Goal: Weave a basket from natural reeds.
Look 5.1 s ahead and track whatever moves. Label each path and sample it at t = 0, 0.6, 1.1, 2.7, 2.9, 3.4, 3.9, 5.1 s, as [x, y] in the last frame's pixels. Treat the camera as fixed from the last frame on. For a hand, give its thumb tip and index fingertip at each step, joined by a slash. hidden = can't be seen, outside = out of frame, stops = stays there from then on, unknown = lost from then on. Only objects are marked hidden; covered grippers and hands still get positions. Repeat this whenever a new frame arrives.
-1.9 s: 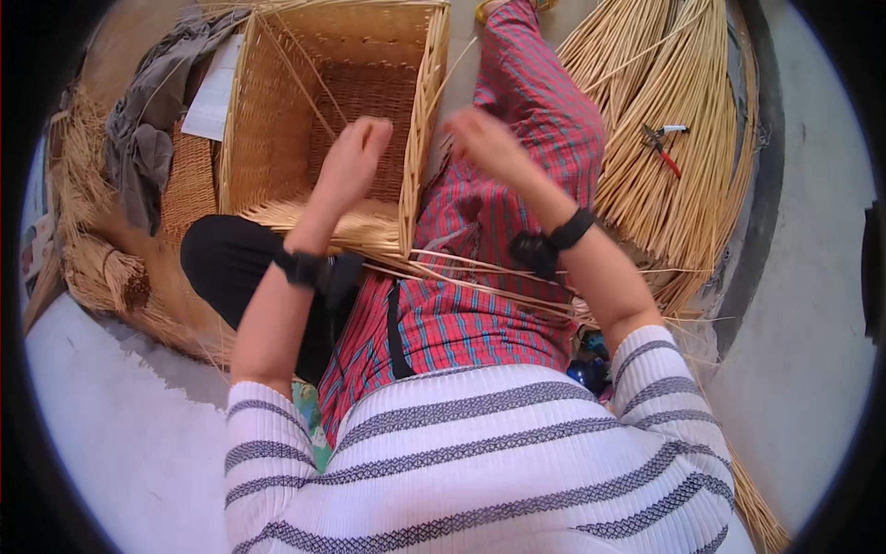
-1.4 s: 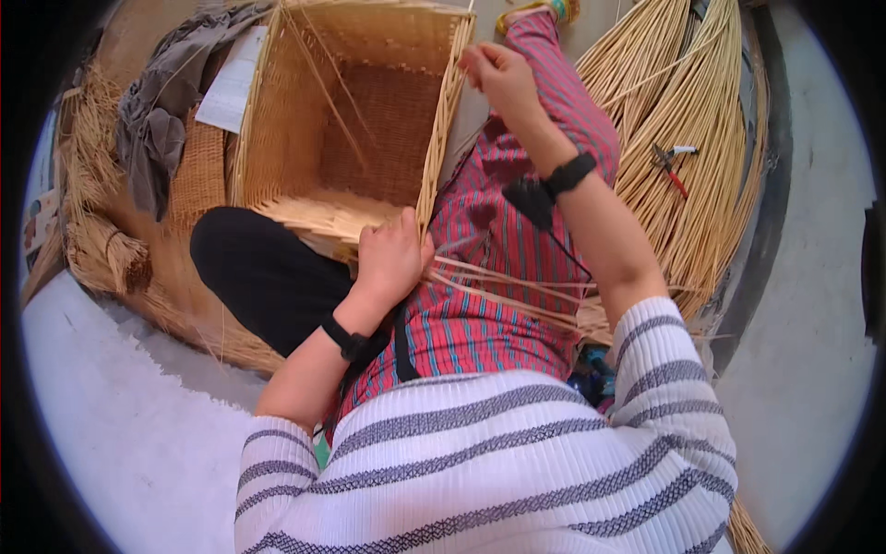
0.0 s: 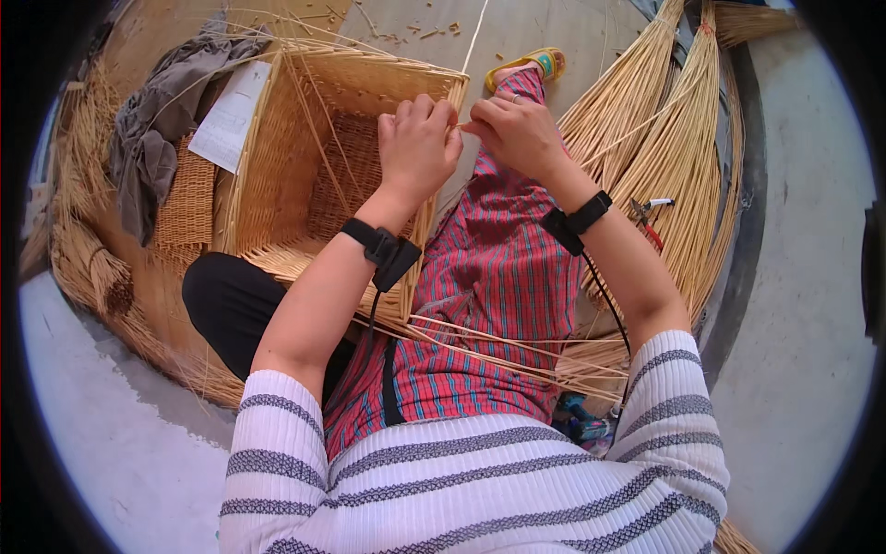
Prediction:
left hand: [454, 130]/[447, 117] [453, 133]/[443, 128] [438, 115]/[435, 110] [416, 115]/[416, 116] [417, 116]/[417, 118] [430, 115]/[427, 116] [430, 110]/[425, 122] [426, 102]/[434, 115]
right hand: [468, 123]/[483, 117] [462, 137]/[460, 148] [427, 125]/[444, 108] [419, 130]/[434, 115] [419, 130]/[432, 114] [422, 129]/[441, 112] [417, 136]/[443, 109] [424, 142]/[449, 137]

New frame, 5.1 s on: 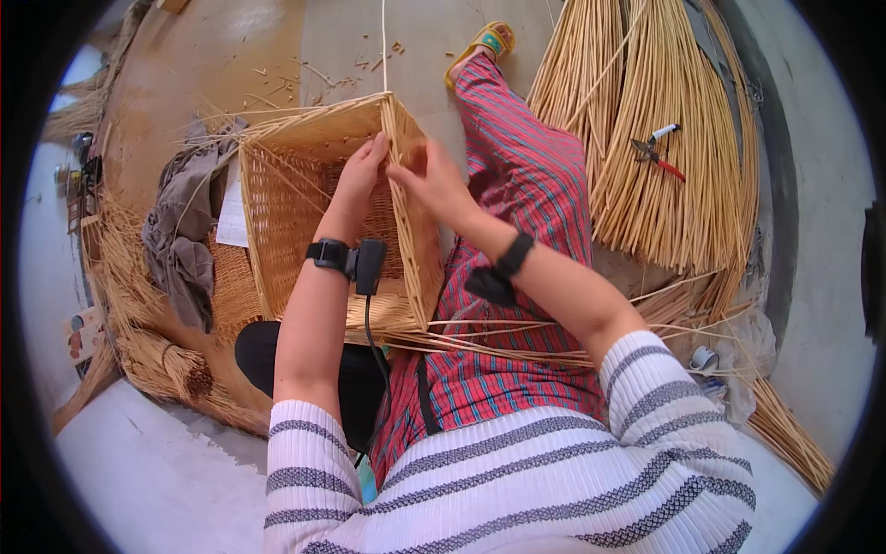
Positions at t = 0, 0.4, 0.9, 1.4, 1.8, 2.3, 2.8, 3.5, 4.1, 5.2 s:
left hand: [381, 137]/[396, 143] [388, 141]/[400, 145] [406, 155]/[407, 157] [401, 155]/[404, 164] [415, 181]/[390, 176] [445, 263]/[444, 205] [486, 339]/[503, 327] [496, 357]/[504, 344] [488, 350]/[506, 339] [490, 352]/[502, 336]
right hand: [389, 174]/[413, 159] [392, 239]/[414, 213] [415, 151]/[424, 155] [429, 151]/[440, 158] [403, 280]/[424, 245] [432, 229]/[426, 179] [489, 237]/[486, 215] [482, 248]/[466, 238] [483, 283]/[471, 275] [475, 274]/[468, 248]

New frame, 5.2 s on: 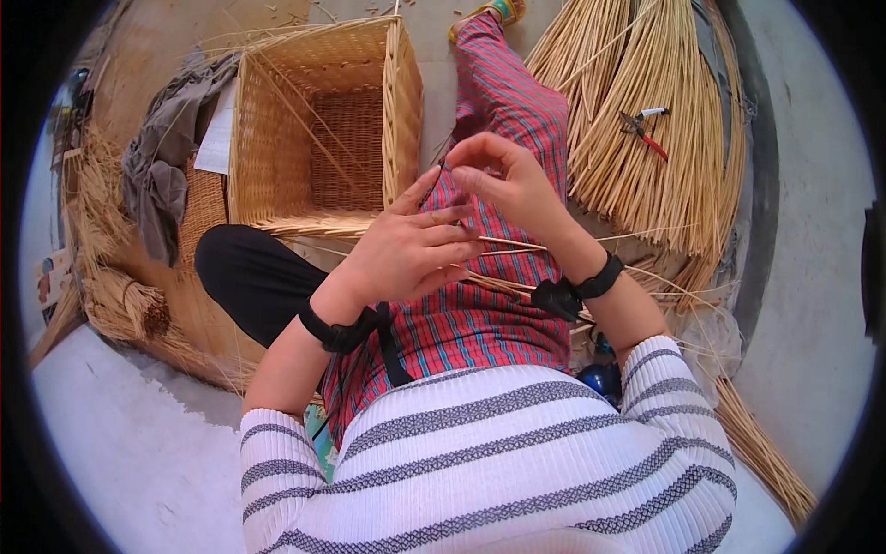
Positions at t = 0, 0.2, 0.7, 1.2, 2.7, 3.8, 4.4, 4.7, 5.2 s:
red and white pruning shears: [642, 127] [642, 127] [642, 127] [642, 127] [642, 127] [628, 162] [551, 127] [431, 140] [422, 129]
few thin reed strands: [307, 125] [307, 125] [307, 125] [307, 125] [307, 125] [314, 114] [451, 30] [457, 46] [466, 35]
left hand: [460, 269]/[474, 251] [462, 271]/[473, 253] [464, 270]/[474, 247] [466, 267]/[470, 247] [383, 171]/[420, 151] [308, 87]/[322, 99] [385, 65]/[396, 56] [375, 68]/[391, 69] [377, 66]/[386, 70]
right hand: [455, 175]/[451, 153] [455, 171]/[463, 125] [456, 166]/[462, 123] [442, 176]/[448, 129] [569, 97]/[566, 78] [634, 127]/[626, 135] [528, 139]/[523, 136] [414, 143]/[426, 156] [404, 130]/[414, 143]

